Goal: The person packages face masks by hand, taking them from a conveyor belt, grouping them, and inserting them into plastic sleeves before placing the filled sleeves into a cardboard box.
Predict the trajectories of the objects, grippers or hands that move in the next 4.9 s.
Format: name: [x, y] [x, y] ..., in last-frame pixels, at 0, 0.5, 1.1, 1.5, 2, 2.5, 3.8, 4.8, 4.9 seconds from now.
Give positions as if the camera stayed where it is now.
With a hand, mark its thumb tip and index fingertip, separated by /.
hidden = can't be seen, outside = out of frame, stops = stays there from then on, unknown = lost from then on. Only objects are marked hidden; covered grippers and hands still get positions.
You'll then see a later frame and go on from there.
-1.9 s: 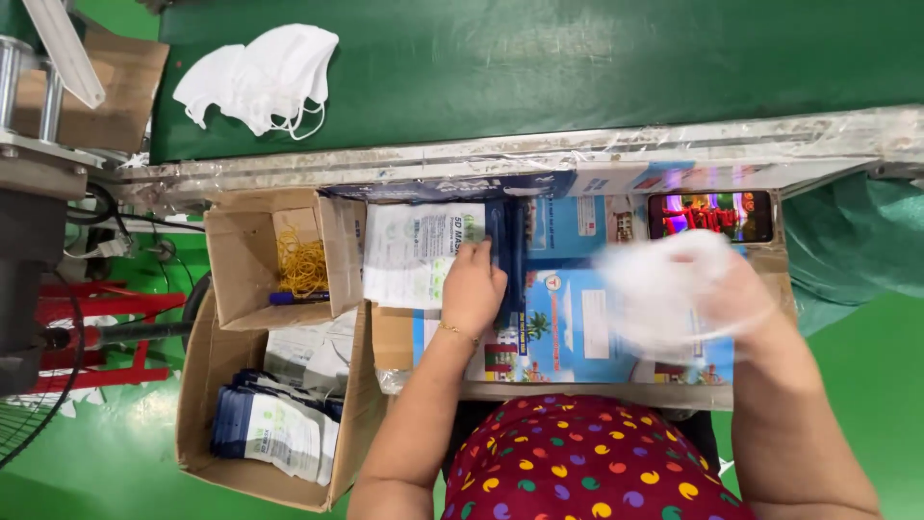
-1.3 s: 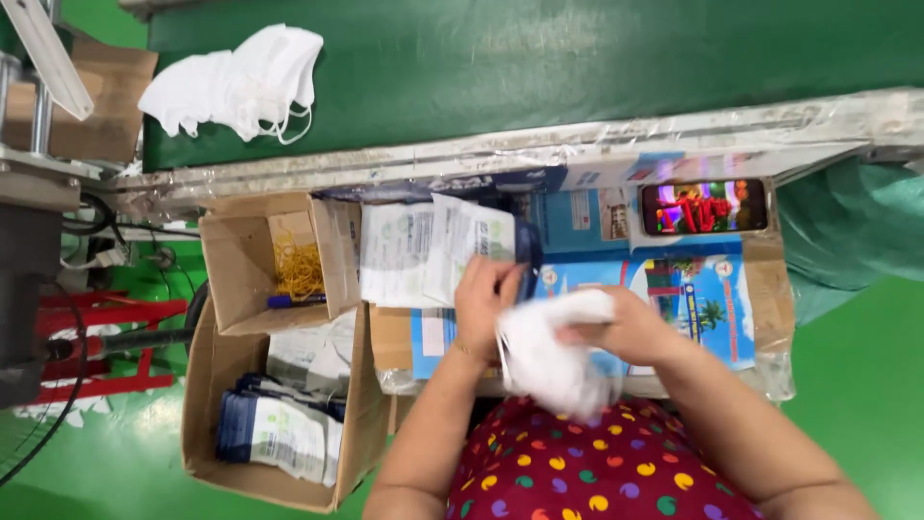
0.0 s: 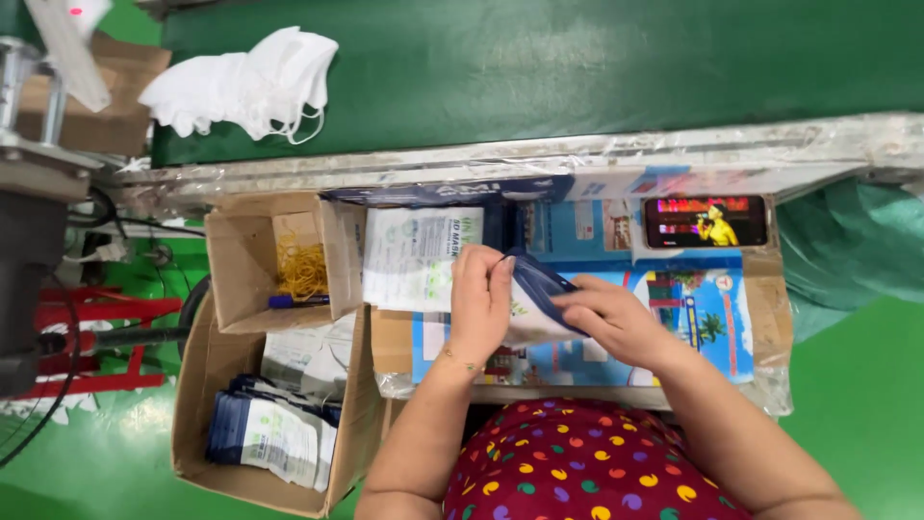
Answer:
white and navy plastic mask sleeve: [531, 306] [545, 331] [828, 23] hidden hidden hidden hidden hidden hidden
stack of white face masks: [274, 82] [274, 82] [268, 63] [362, 51] [579, 265] [576, 291] [546, 307] hidden hidden
white and navy plastic mask sleeve: [422, 257] [422, 257] [422, 257] [422, 257] [422, 257] [422, 257] [502, 252] [534, 313] [536, 320]
left hand: [521, 270]/[514, 268] [545, 300]/[537, 297] [369, 98]/[308, 32] [357, 91]/[357, 82] [539, 279]/[510, 205] [554, 286]/[563, 241] [540, 301]/[530, 293] [533, 284]/[532, 284] [530, 278]/[526, 279]
right hand: [568, 318]/[559, 308] [584, 305]/[579, 297] [713, 218]/[698, 204] [648, 257]/[634, 247] [596, 288]/[622, 238] [573, 306]/[582, 274] [558, 308]/[562, 289] [565, 335]/[556, 321] [568, 330]/[560, 318]

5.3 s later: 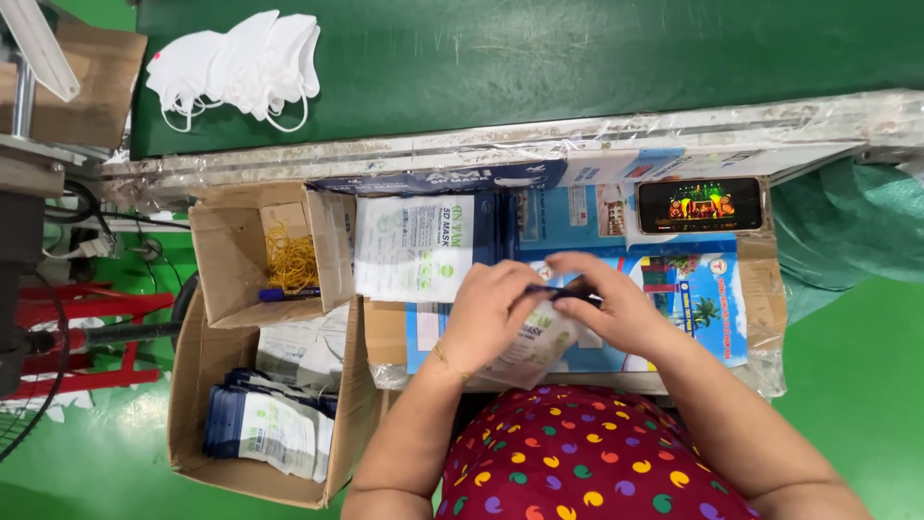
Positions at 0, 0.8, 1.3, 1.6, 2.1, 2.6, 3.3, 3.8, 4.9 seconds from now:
white and navy plastic mask sleeve: [537, 335] [784, 89] hidden hidden hidden hidden hidden hidden hidden
stack of white face masks: [253, 65] [253, 65] [282, 14] [557, 210] [548, 239] [585, 263] [589, 293] [703, 294] [569, 273]
white and navy plastic mask sleeve: [423, 248] [423, 248] [423, 248] [423, 248] [423, 248] [423, 248] [423, 248] [408, 247] [485, 259]
left hand: [543, 295]/[539, 284] [378, 133]/[320, 84] [298, 70]/[295, 51] [504, 215]/[521, 202] [523, 275]/[517, 170] [563, 299]/[556, 212] [520, 273]/[531, 240] [480, 258]/[470, 237] [537, 283]/[529, 275]
right hand: [560, 303]/[555, 280] [704, 209]/[695, 180] [589, 264]/[587, 254] [623, 224]/[583, 180] [583, 261]/[592, 229] [588, 277]/[598, 238] [603, 306]/[596, 289] [632, 253]/[634, 256] [556, 298]/[550, 291]

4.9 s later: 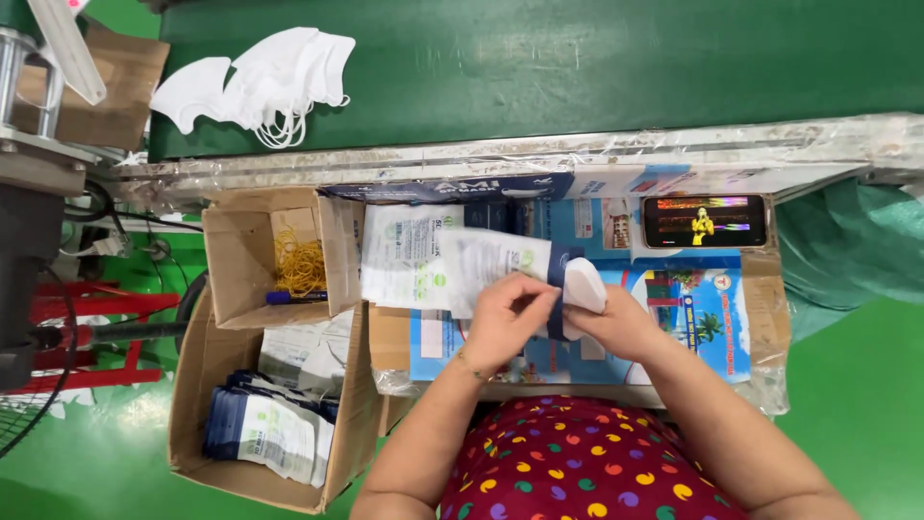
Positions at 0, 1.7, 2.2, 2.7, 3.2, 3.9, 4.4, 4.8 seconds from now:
white and navy plastic mask sleeve: [505, 272] [765, 86] hidden hidden hidden hidden hidden hidden
stack of white face masks: [286, 78] [286, 78] [294, 48] [566, 259] [578, 267] [628, 339] [673, 297] [574, 343]
white and navy plastic mask sleeve: [410, 256] [410, 256] [410, 256] [410, 256] [410, 256] [410, 256] [420, 257] [429, 251]
left hand: [552, 297]/[544, 288] [423, 145]/[392, 106] [303, 82]/[298, 51] [534, 279]/[530, 233] [566, 315]/[554, 228] [501, 269]/[507, 241] [468, 252]/[459, 244] [485, 256]/[474, 264]
right hand: [568, 312]/[562, 305] [703, 224]/[686, 218] [589, 274]/[589, 264] [592, 277]/[592, 232] [586, 295]/[597, 259] [624, 317]/[610, 299] [675, 270]/[667, 267] [597, 335]/[583, 309]

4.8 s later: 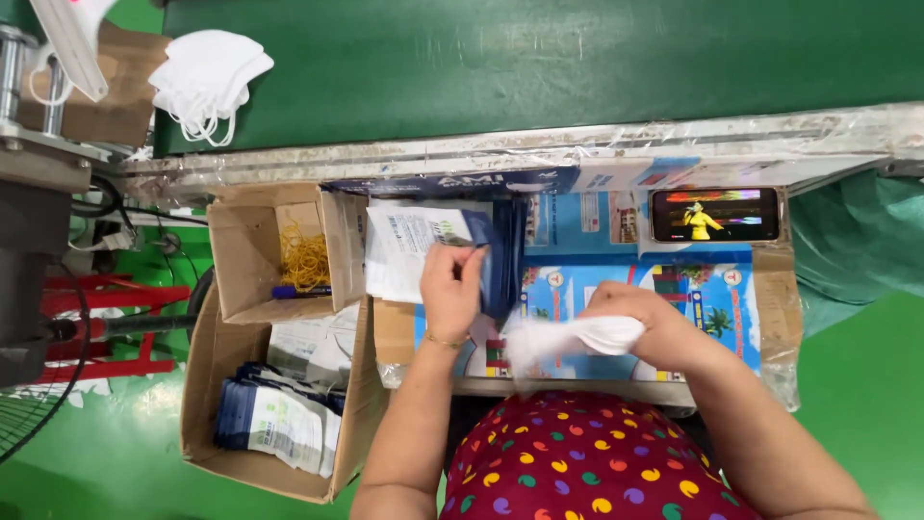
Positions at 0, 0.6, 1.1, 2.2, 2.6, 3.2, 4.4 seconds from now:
stack of white face masks: [575, 341] [576, 283] [563, 306] hidden hidden hidden hidden
white and navy plastic mask sleeve: [426, 251] [489, 282] [536, 318] [527, 349] [750, 101] hidden hidden
stack of white face masks: [206, 77] [206, 77] [206, 77] [206, 77] [206, 77] [288, 63] [354, 84]
left hand: [484, 255]/[474, 263] [548, 297]/[541, 291] [533, 287]/[532, 283] [538, 305]/[525, 299] [382, 139]/[347, 94] [328, 102]/[283, 65] [362, 125]/[361, 111]
right hand: [599, 333]/[584, 307] [568, 310]/[561, 298] [569, 328]/[554, 315] [568, 311]/[571, 305] [705, 211]/[691, 192] [609, 271]/[610, 254] [601, 279]/[603, 247]

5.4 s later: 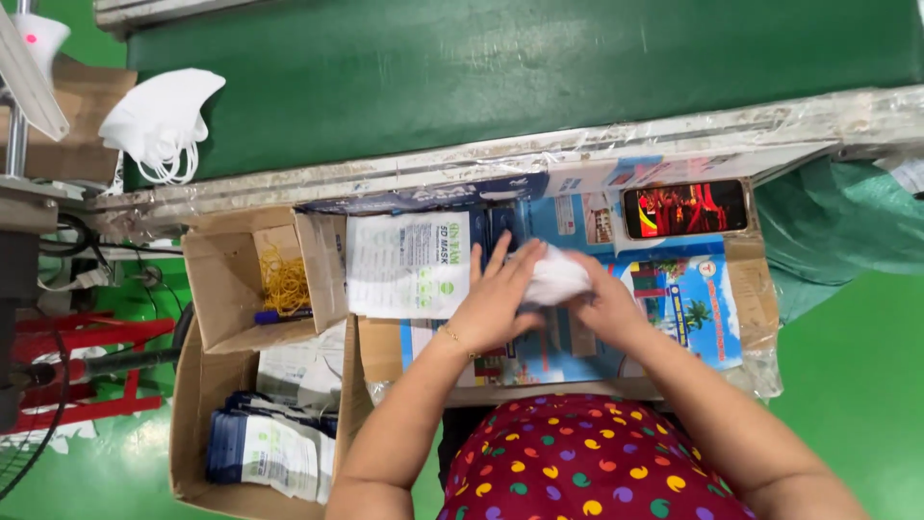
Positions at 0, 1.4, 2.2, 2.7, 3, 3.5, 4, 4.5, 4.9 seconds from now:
stack of white face masks: [553, 279] [703, 379] [549, 301] [551, 300] hidden hidden hidden hidden hidden
white and navy plastic mask sleeve: [416, 264] [407, 267] [482, 264] [515, 323] [528, 331] [543, 339] [528, 347] [522, 350] [689, 130]
left hand: [541, 326]/[537, 242] [473, 271]/[465, 254] [527, 313]/[515, 305] [510, 287]/[503, 272] [525, 302]/[527, 297] [539, 315]/[529, 308] [526, 315]/[526, 303] [521, 312]/[514, 304] [391, 214]/[360, 185]
right hand: [562, 306]/[569, 254] [648, 296]/[633, 294] [553, 301]/[555, 287] [552, 330]/[542, 313] [562, 337]/[547, 320] [552, 306]/[548, 294] [547, 312]/[540, 300] [549, 316]/[555, 311] [639, 252]/[635, 228]

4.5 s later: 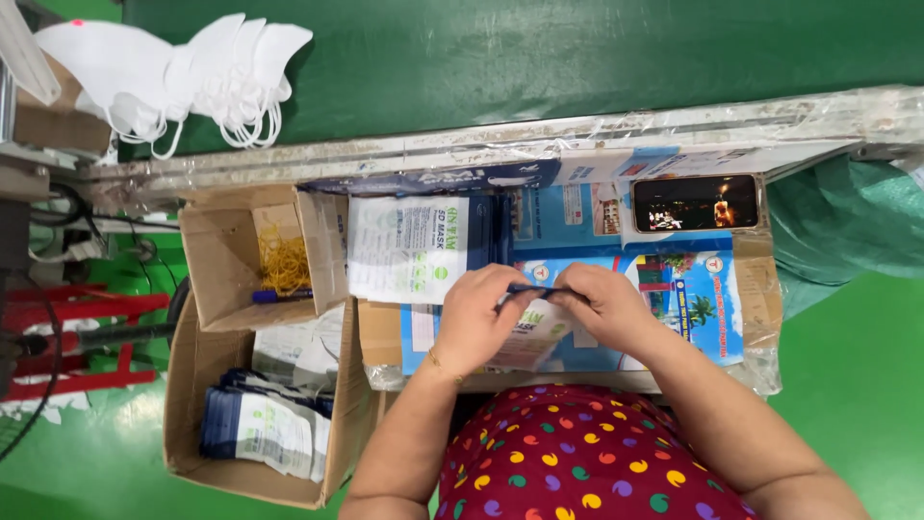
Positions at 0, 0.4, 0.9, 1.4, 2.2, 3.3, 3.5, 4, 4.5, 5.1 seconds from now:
white and navy plastic mask sleeve: [531, 329] [725, 107] hidden hidden hidden hidden hidden hidden hidden hidden
stack of white face masks: [243, 72] [243, 72] [233, 43] [515, 220] [571, 267] [544, 343] [523, 300] [569, 270] [561, 276] hidden
white and navy plastic mask sleeve: [417, 248] [417, 248] [417, 248] [417, 248] [417, 248] [451, 230] [483, 247] [482, 266] [524, 304] [525, 301]
left hand: [532, 291]/[525, 282] [401, 184]/[370, 151] [254, 80]/[239, 62] [491, 244]/[507, 217] [554, 285]/[571, 235] [495, 256]/[487, 261] [534, 296]/[522, 284] [540, 287]/[530, 290] [522, 273]/[523, 248] [500, 256]/[496, 253]
right hand: [557, 297]/[563, 292] [653, 236]/[651, 211] [568, 259]/[566, 248] [595, 228]/[567, 196] [555, 298]/[562, 244] [568, 316]/[563, 294] [543, 297]/[545, 274] [560, 288]/[554, 273] [555, 302]/[546, 283] [559, 317]/[554, 282]

